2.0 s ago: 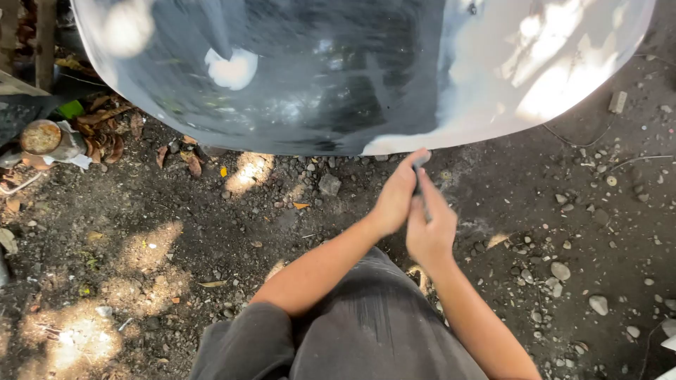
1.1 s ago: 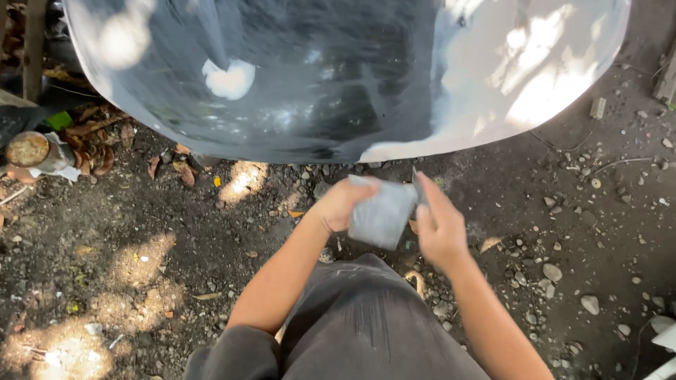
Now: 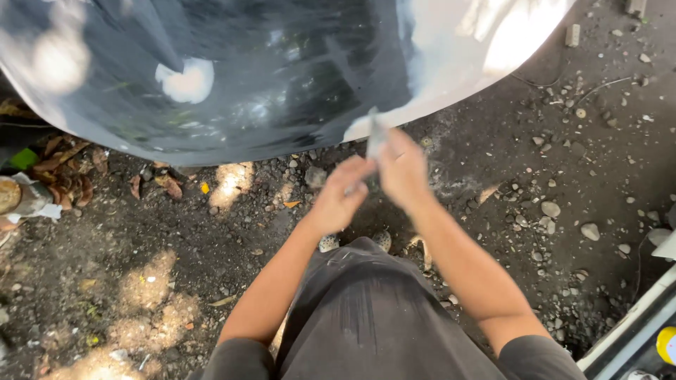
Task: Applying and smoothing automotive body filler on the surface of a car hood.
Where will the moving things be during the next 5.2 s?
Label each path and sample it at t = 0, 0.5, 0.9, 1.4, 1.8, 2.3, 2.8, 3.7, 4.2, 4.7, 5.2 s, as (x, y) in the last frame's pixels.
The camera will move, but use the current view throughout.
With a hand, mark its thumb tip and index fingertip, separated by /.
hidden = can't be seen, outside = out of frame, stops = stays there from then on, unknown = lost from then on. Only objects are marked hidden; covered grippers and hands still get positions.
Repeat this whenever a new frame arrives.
metal filler spreader: (354, 188) (364, 211) (372, 229) (391, 235) (406, 241) (499, 231) (580, 295) (635, 280) outside outside outside
metal filler spreader: (376, 135) (384, 145) (371, 193) (381, 199) (391, 205) (533, 218) (614, 311) outside outside outside (675, 371)
left hand: (365, 186)/(371, 165) (352, 190)/(359, 171) (349, 182)/(352, 179) (361, 192)/(364, 189) (385, 161)/(376, 165) (477, 249)/(449, 229) (575, 343)/(588, 290) (611, 296)/(620, 296) (672, 288)/outside outside outside
right hand: (383, 148)/(376, 126) (399, 153)/(398, 148) (376, 199)/(371, 189) (391, 197)/(388, 197) (404, 207)/(419, 212) (527, 239)/(516, 249) (624, 333)/(611, 316) outside outside outside outside

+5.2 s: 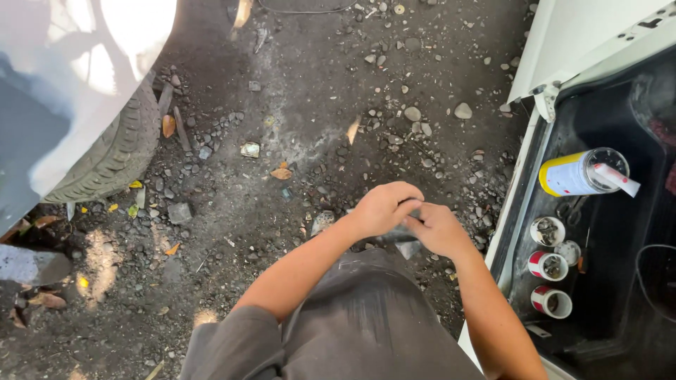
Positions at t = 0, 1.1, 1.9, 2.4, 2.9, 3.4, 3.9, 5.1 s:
metal filler spreader: (406, 204) hidden (507, 89) (495, 121) (571, 103) (550, 160) (563, 185) (532, 219)
metal filler spreader: (408, 243) (428, 194) (530, 132) (611, 108) (562, 139) (610, 193) (607, 190) (547, 231)
round metal can lid: (606, 169) (606, 169) (606, 169) (606, 169) (606, 169) (606, 169) (608, 163) (566, 212)
white hardener tube with red tip: (616, 178) (616, 178) (616, 178) (616, 178) (616, 178) (613, 173) (614, 168) (576, 210)
left hand: (417, 208)/(419, 201) (486, 259)/(492, 206) (500, 97)/(506, 93) (490, 126)/(483, 128) (563, 116)/(565, 111) (551, 143)/(557, 147) (574, 170)/(573, 158) (554, 214)/(551, 217)
right hand: (403, 224)/(405, 215) (466, 211)/(464, 211) (539, 135)/(563, 119) (610, 131)/(636, 123) (565, 151)/(574, 139) (613, 179)/(627, 165) (612, 175)/(626, 172) (572, 227)/(564, 229)

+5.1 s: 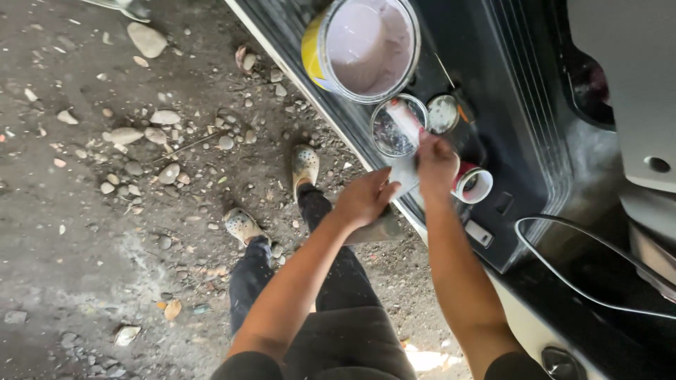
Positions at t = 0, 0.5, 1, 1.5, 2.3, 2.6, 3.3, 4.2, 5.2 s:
metal filler spreader: (376, 228) (315, 240) (243, 174) (274, 73) (257, 66) (260, 72) (344, 76) (314, 140) (273, 122)
metal filler spreader: (405, 175) (408, 88) (373, 22) (399, 50) (353, 44) (355, 53) (400, 80) (316, 73) (237, 61)
round metal can lid: (399, 127) (392, 139) (392, 139) (392, 139) (392, 139) (392, 139) (392, 139) (396, 124) (375, 46)
white hardener tube with red tip: (407, 122) (406, 134) (406, 134) (406, 134) (406, 134) (406, 134) hidden (401, 112) (457, 37)
left hand: (390, 184)/(392, 174) (305, 201)/(311, 200) (211, 179)/(221, 158) (244, 82)/(253, 71) (217, 62)/(231, 48) (230, 69)/(241, 57) (327, 56)/(336, 35) (294, 126)/(306, 112) (243, 120)/(250, 105)
right hand: (423, 137)/(418, 140) (413, 102)/(427, 90) (357, 62)/(341, 58) (422, 56)/(409, 40) (377, 52)/(360, 40) (377, 51)/(357, 48) (405, 114)/(402, 106) (405, 128)/(419, 100) (424, 51)/(451, 42)

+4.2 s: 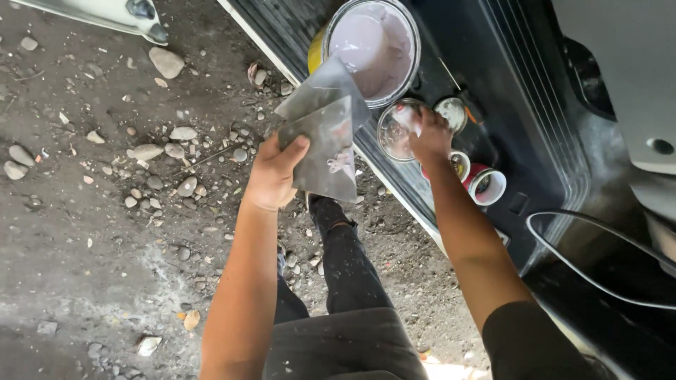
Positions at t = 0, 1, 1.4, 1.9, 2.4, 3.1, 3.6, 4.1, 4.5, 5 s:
metal filler spreader: (322, 150) (285, 135) (294, 131) (303, 155) (309, 160) (313, 159) (312, 161) (305, 154) (291, 159) outside
metal filler spreader: (322, 90) (252, 83) (264, 79) (287, 96) (292, 100) (297, 103) (298, 105) (285, 92) (258, 94) (162, 321)
round metal can lid: (402, 131) (373, 64) (346, 70) (346, 70) (346, 70) (346, 70) (346, 70) (346, 70) (346, 70) hidden
white hardener tube with red tip: (408, 118) (455, 47) (430, 74) (357, 138) (357, 144) (358, 148) (354, 149) (353, 141) (376, 81) (383, 92)
left hand: (304, 138)/(314, 125) (258, 134)/(265, 121) (269, 128)/(276, 114) (286, 140)/(295, 131) (291, 144)/(299, 137) (300, 145)/(309, 137) (300, 146)/(307, 134) (290, 145)/(298, 129) (271, 157)/(276, 139) outside/(194, 357)
right hand: (412, 133)/(425, 106) (425, 61)/(450, 52) (419, 54)/(444, 39) (353, 146)/(348, 118) (355, 149)/(358, 136) (355, 150)/(358, 144) (354, 152)/(359, 144) (359, 143)/(357, 143) (357, 85)/(349, 50) (208, 274)/(163, 256)

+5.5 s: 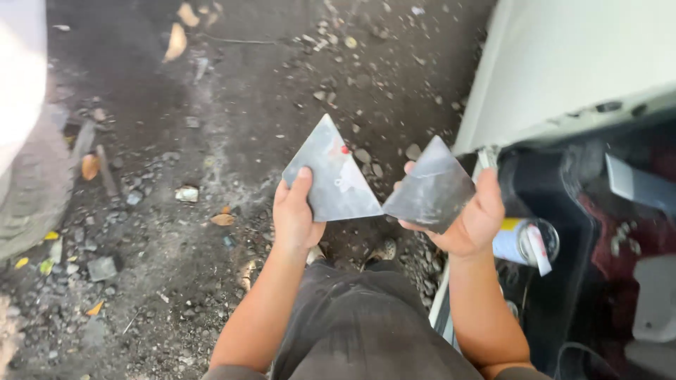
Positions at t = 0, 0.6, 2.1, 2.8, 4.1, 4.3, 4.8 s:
metal filler spreader: (331, 176) (244, 182) (156, 253) (131, 278) (116, 288) (129, 277) (120, 277)
metal filler spreader: (432, 190) (265, 187) (198, 256) (197, 268) (167, 275) stops
left hand: (306, 170)/(312, 160) (244, 204)/(233, 187) (158, 271)/(157, 259) (138, 297)/(127, 286) (113, 308)/(110, 294) (130, 296)/(125, 284) (128, 296)/(113, 285)
right hand: (498, 168)/(440, 154) (284, 220)/(258, 202) (230, 275)/(203, 266) (225, 288)/(198, 280) (197, 297)/(164, 293) stops

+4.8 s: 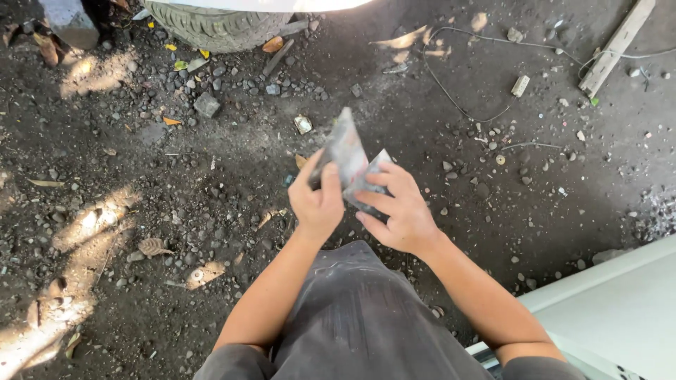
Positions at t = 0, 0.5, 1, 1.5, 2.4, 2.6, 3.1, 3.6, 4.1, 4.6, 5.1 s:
metal filler spreader: (342, 153) (334, 151) (328, 146) (336, 136) (331, 146) (337, 151) (327, 145) (344, 143) (332, 153) (349, 154) (336, 147)
metal filler spreader: (370, 185) (387, 162) (375, 169) (368, 169) (374, 181) (381, 163) (375, 174) (377, 171) (388, 169) (379, 174) (371, 177)
left hand: (334, 168)/(330, 152) (318, 153)/(319, 145) (314, 151)/(315, 143) (326, 152)/(326, 140) (322, 164)/(317, 145) (318, 149)/(320, 137) (317, 151)/(320, 143) (332, 162)/(329, 151) (316, 151)/(320, 140) (329, 151)/(326, 139) (327, 164)/(324, 147)
right hand: (364, 213)/(362, 191) (374, 193)/(376, 170) (363, 204)/(364, 180) (362, 207)/(365, 185) (367, 212)/(368, 189) (386, 200)/(382, 174) (365, 208)/(368, 184) (365, 206)/(369, 181) (381, 201)/(379, 173) (380, 199)/(382, 171) (368, 207)/(367, 186)

